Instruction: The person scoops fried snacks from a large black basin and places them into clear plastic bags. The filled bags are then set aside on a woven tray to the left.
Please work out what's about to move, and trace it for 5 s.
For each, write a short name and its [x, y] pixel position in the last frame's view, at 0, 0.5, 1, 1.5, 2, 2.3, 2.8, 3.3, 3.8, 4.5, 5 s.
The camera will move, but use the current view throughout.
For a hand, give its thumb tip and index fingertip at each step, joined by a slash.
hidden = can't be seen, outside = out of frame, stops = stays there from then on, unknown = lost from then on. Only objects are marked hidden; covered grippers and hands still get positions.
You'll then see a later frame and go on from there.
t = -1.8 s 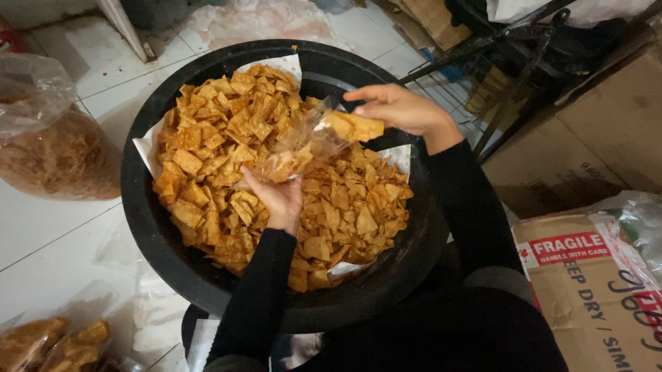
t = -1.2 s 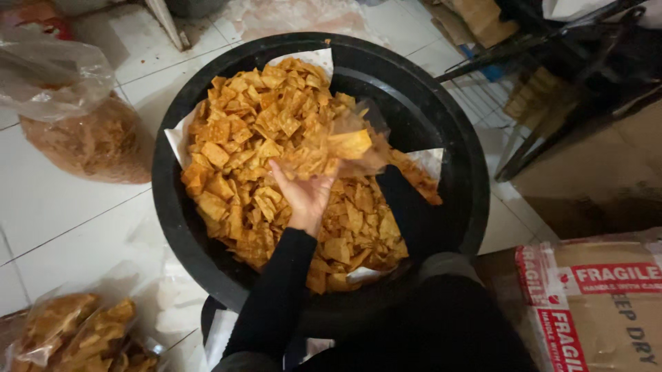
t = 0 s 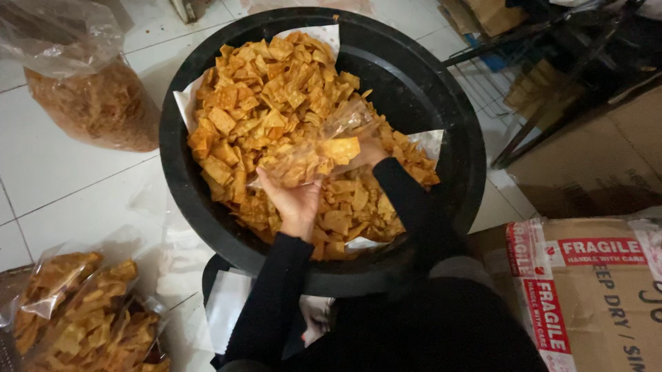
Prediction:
clear plastic bag of fried chips: [313, 154] [316, 149] [316, 149] [310, 144] [313, 147] [309, 147] [317, 157] [315, 138] [318, 132] [301, 136] [275, 120]
handful of fried chips: hidden hidden hidden [390, 118] [365, 108] hidden hidden hidden hidden hidden hidden
left hand: [257, 168]/[283, 147] [260, 166]/[281, 148] [262, 166]/[285, 148] [252, 173]/[280, 145] [255, 175]/[278, 148] [254, 176]/[282, 146] [254, 146]/[285, 125] [257, 141]/[271, 119] [281, 125]/[291, 115] [264, 133]/[279, 123] [231, 145]/[241, 126]
right hand: [342, 170]/[339, 139] [354, 189]/[357, 169] [362, 197]/[340, 170] [379, 135]/[382, 111] [363, 120]/[365, 85] [366, 108]/[357, 102] [365, 190]/[348, 174] [385, 175]/[373, 147] [358, 152]/[361, 145] [330, 143]/[315, 123] [299, 178]/[314, 135]

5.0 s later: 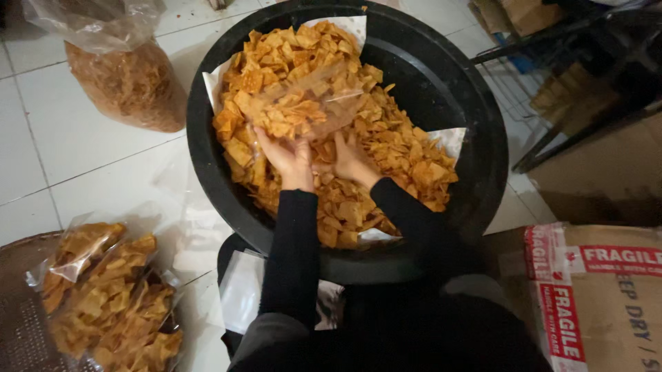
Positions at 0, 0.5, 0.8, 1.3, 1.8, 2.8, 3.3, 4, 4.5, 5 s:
clear plastic bag of fried chips: [300, 106] [309, 110] [316, 109] [333, 116] [324, 126] [321, 110] [321, 110] [332, 118] [337, 109] [329, 123]
handful of fried chips: hidden [374, 119] [423, 91] [375, 97] hidden hidden hidden hidden hidden hidden
handful of fried chips: hidden hidden hidden hidden hidden hidden [428, 80] [377, 107] hidden hidden
left hand: [256, 129]/[266, 111] [263, 127]/[273, 113] [270, 125]/[278, 114] [292, 128]/[308, 117] [291, 123]/[305, 111] [284, 123]/[298, 110] [293, 120]/[307, 108] [311, 119]/[326, 113] [302, 128]/[315, 117] [295, 124]/[310, 116]
right hand: [319, 166]/[337, 124] [361, 127]/[363, 116] [417, 105]/[419, 80] [380, 112]/[376, 80] [365, 138]/[353, 120] [373, 177]/[364, 149] [412, 87]/[435, 68] [374, 117]/[366, 105] [416, 108]/[417, 85] [384, 173]/[398, 168]

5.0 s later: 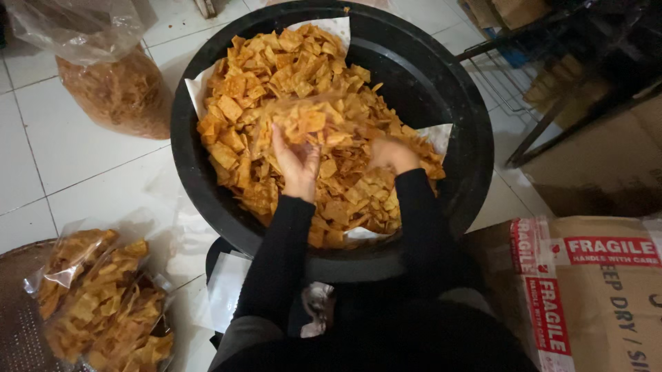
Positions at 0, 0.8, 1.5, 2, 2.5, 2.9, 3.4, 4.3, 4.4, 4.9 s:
clear plastic bag of fried chips: [307, 122] [297, 124] [302, 121] [298, 118] [287, 120] [194, 122] [20, 370] [79, 339] stops
left hand: [273, 124]/[289, 115] [266, 122]/[283, 112] [283, 121]/[293, 111] [282, 121]/[296, 107] [278, 118]/[299, 105] [183, 117]/[208, 101] outside [234, 293]/[188, 271] [239, 286]/[204, 262] [224, 282]/[207, 273]
right hand: [370, 171]/[384, 165] [391, 106]/[389, 102] [350, 127]/[346, 122] [346, 122]/[343, 113] [332, 130]/[329, 120] [363, 116]/[368, 113] [346, 120]/[343, 121] [337, 125]/[335, 125] stops

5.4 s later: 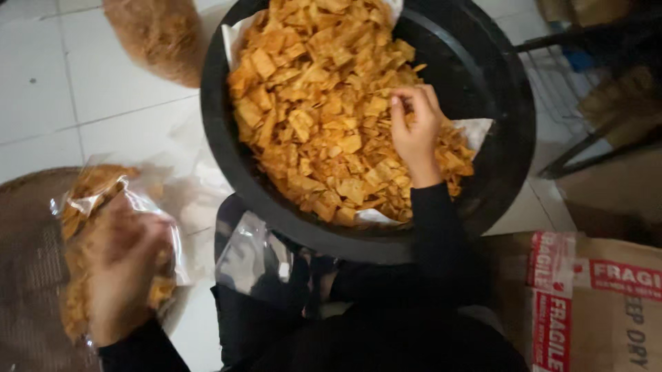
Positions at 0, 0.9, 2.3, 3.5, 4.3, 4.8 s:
clear plastic bag with small white label: [145, 232] [353, 59] [375, 119] [359, 80] [364, 92] [367, 87]
left hand: [161, 225]/[142, 193] [356, 54]/[341, 69] [387, 101]/[367, 70] [288, 53]/[297, 59] [301, 62]/[325, 67] [304, 72]/[326, 86]
right hand: [397, 97]/[398, 93] [378, 116]/[369, 101] [358, 110]/[376, 65] [443, 132]/[456, 137] [424, 167]/[438, 128] [487, 73]/[504, 60]

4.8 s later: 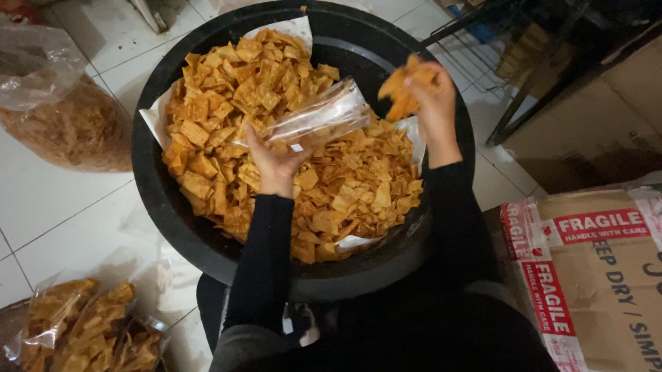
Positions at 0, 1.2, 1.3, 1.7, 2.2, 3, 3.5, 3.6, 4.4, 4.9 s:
clear plastic bag with small white label: [308, 121] [313, 119] [315, 115] [304, 108] [311, 109] [318, 112] [304, 110] [303, 110] [310, 109] [307, 118]
handful of fried chips: [403, 88] [337, 113] [324, 121] [299, 121] [308, 121] [313, 124] hidden hidden hidden hidden
handful of fried chips: hidden hidden hidden hidden hidden hidden [379, 77] [399, 54] [337, 81] hidden
left hand: [244, 126]/[270, 130] [255, 127]/[286, 121] [253, 127]/[282, 120] [241, 127]/[275, 118] [249, 119]/[282, 113] [256, 120]/[282, 122] [241, 130]/[263, 125] [241, 128]/[265, 121] [251, 128]/[279, 121] [254, 118]/[277, 100]
right hand: [408, 80]/[419, 66] [400, 76]/[358, 93] [423, 65]/[374, 86] [382, 116]/[391, 120] [354, 117]/[351, 108] [341, 143]/[339, 126] [382, 83]/[387, 67] [405, 61]/[408, 44] [340, 53]/[338, 28] [338, 105]/[334, 92]

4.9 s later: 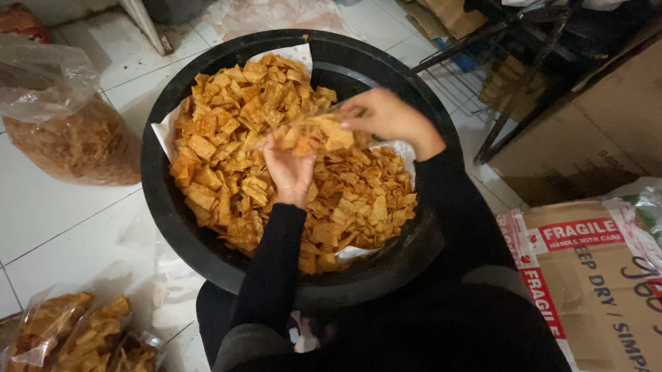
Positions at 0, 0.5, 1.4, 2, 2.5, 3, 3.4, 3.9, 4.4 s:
clear plastic bag with small white label: [313, 134] [307, 137] [292, 140] [298, 140] [295, 137] [293, 142] [259, 141] [266, 123] [277, 131]
left hand: [264, 133]/[284, 117] [251, 141]/[266, 124] [262, 134]/[275, 123] [256, 142]/[267, 129] [252, 140]/[264, 127] [258, 139]/[273, 130] [218, 150]/[223, 138] [218, 155]/[229, 138] [222, 151]/[237, 133]
right hand: [344, 122]/[340, 111] [342, 175]/[331, 166] [327, 157]/[316, 142] [345, 161]/[338, 143] [340, 155]/[342, 145] [331, 140]/[319, 135] [313, 149]/[315, 143] [302, 206]/[288, 169] [305, 202]/[289, 189]

